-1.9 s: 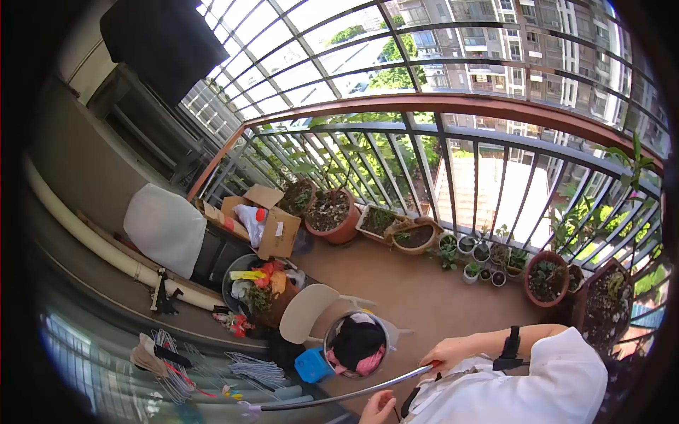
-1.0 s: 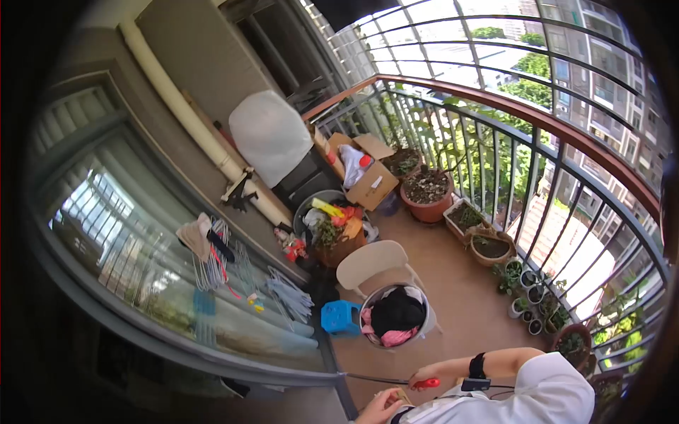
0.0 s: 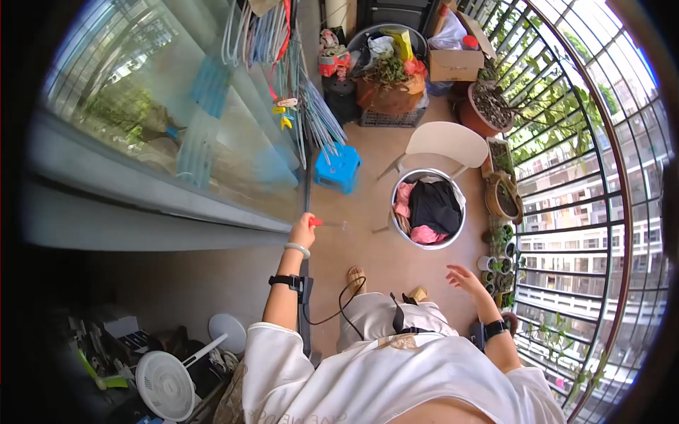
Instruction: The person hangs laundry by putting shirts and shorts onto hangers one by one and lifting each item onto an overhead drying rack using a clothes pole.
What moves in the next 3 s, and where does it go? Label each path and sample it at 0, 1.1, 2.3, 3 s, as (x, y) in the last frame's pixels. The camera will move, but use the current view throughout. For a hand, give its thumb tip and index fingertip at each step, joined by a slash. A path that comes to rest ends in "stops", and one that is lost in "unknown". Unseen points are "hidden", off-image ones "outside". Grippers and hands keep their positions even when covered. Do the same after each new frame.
clothes pole with red handle: (324, 224) (302, 207) (347, 207) (347, 207)
black drawstring shorts: (435, 207) (435, 207) (434, 204) (490, 196)
left hand: (314, 226)/(312, 217) (285, 207)/(284, 207) (292, 327)/(280, 315) (443, 209)/(442, 191)
right hand: (450, 272)/(446, 268) (472, 340)/(470, 337) (433, 221)/(435, 203) (492, 214)/(495, 210)

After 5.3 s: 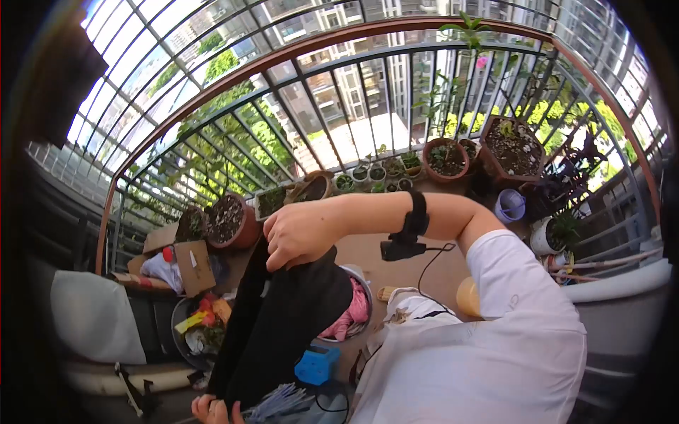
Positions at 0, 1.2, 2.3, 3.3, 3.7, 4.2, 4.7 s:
black drawstring shorts: (278, 323) (225, 403) outside outside outside outside (314, 423)
light blue wire hanger: hidden hidden hidden hidden (277, 398) (237, 379) (269, 363)
left hand: (236, 401)/(229, 403) outside outside outside outside outside outside
right hand: (290, 271)/(283, 263) (184, 295)/(187, 302) (236, 352)/(237, 360) (266, 397)/(266, 394) (265, 400)/(264, 397) (256, 367)/(257, 367) (264, 338)/(270, 343)

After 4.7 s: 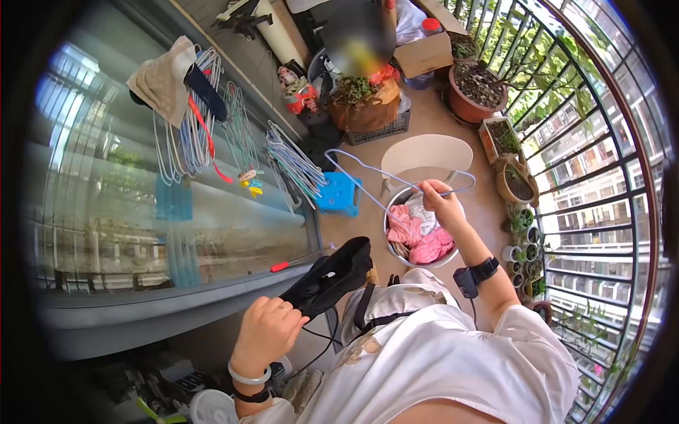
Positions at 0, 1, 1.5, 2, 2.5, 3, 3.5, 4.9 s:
black drawstring shorts: (333, 276) (344, 281) (339, 274) (342, 263) (336, 278) (292, 312) (274, 328) (297, 302)
light blue wire hanger: (387, 189) (370, 260) (359, 255) (364, 250) (381, 248) (378, 172) (354, 195) (349, 206)
left hand: (305, 323)/(292, 324) (289, 317)/(288, 316) (295, 303)/(295, 302) (312, 296)/(313, 294) (303, 306)/(305, 305) (269, 341)/(265, 342) (264, 366)/(258, 365) (274, 354)/(272, 346)
right hand: (425, 184)/(416, 191) (400, 254)/(394, 250) (380, 251)/(375, 247) (374, 251)/(366, 247) (392, 246)/(385, 243) (405, 202)/(397, 179) (375, 193)/(370, 186) (407, 198)/(399, 199)

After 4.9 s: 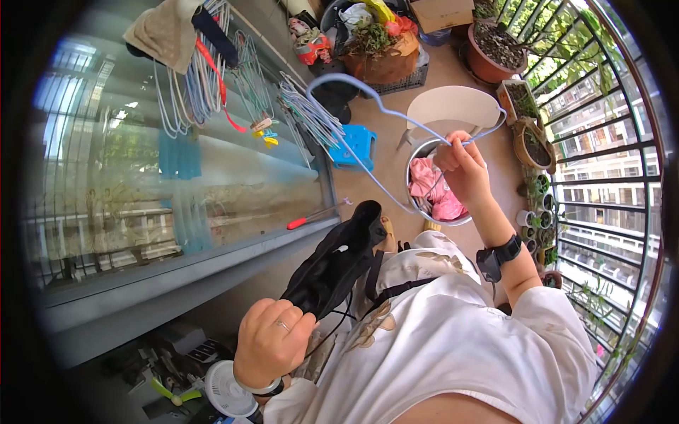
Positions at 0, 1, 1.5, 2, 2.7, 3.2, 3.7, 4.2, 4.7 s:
black drawstring shorts: (337, 262) (429, 214) (421, 217) (416, 210) (369, 248) (290, 296) (269, 289) (273, 271) (282, 262)
light blue wire hanger: (393, 148) (447, 227) (454, 216) (461, 188) (436, 154) (367, 124) (313, 90) (307, 95) (314, 108)
left hand: (311, 327)/(309, 319) (368, 267)/(372, 258) (386, 248)/(389, 245) (360, 252)/(360, 249) (309, 337)/(305, 340) (282, 343)/(279, 341) (266, 338)/(265, 339) (260, 331)/(256, 334) (265, 329)/(265, 335)
right hand: (459, 142)/(449, 143) (449, 232)/(445, 225) (461, 225)/(458, 215) (492, 177)/(489, 180) (447, 152)/(441, 144) (353, 111)/(346, 102) (308, 77)/(306, 69) (309, 86)/(306, 85) (305, 100)/(307, 96)

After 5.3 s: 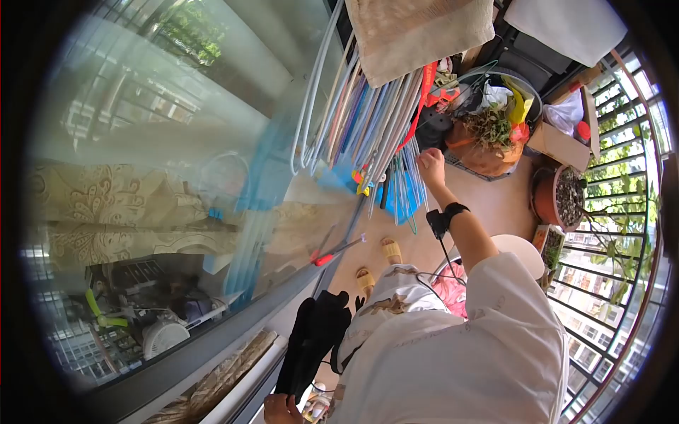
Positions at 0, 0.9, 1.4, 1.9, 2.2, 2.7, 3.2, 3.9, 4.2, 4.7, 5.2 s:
black drawstring shorts: (314, 339) (319, 352) (402, 387) (472, 413) (500, 420) (522, 408) (515, 419) (509, 419) (516, 414) (485, 397) (483, 402)
white hanger: (419, 175) (493, 264) (511, 335) (478, 394) (506, 417) (516, 412) (527, 412) (523, 410) (538, 396) (528, 409) (500, 391)
left hand: (292, 399)/(286, 396) (302, 389)/(295, 391) (367, 413)/(369, 416) outside outside (482, 422)/(489, 423) (496, 413)/(500, 415) (509, 419)/(518, 422) outside/(542, 421) outside outside
right hand: (418, 157)/(422, 157) (515, 288)/(506, 294) (520, 360)/(498, 371) (502, 393)/(500, 391) (530, 419)/(529, 414) (521, 412)/(524, 408) (535, 417)/(530, 413) (525, 410)/(517, 407) (530, 393)/(548, 386) (497, 345)/(486, 346) (513, 369)/(517, 363)

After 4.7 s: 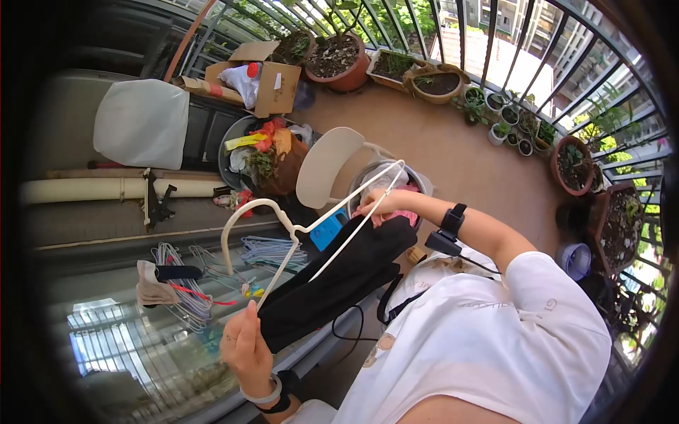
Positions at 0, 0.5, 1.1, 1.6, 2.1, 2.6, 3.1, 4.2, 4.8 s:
black drawstring shorts: (337, 278) (338, 284) (320, 290) (322, 275) (309, 266) (315, 245) (294, 255) (304, 269) (358, 255)
white hanger: (313, 242) (329, 259) (302, 271) (295, 266) (274, 272) (268, 261) (261, 256) (284, 242) (354, 221)
left hand: (255, 320)/(251, 302) (277, 334)/(280, 315) (279, 317)/(272, 306) (289, 276)/(282, 257) (282, 249)/(285, 227) (256, 245)/(264, 233) (252, 244)/(257, 236) (265, 234)/(270, 231) (337, 210)/(352, 217)
right hand: (360, 215)/(371, 222) (391, 191)/(384, 184) (332, 242)/(324, 238) (312, 236)/(299, 236) (281, 254)/(254, 255) (336, 249)/(334, 240) (412, 251)/(410, 251) (381, 312)/(400, 312) (338, 314)/(350, 317)

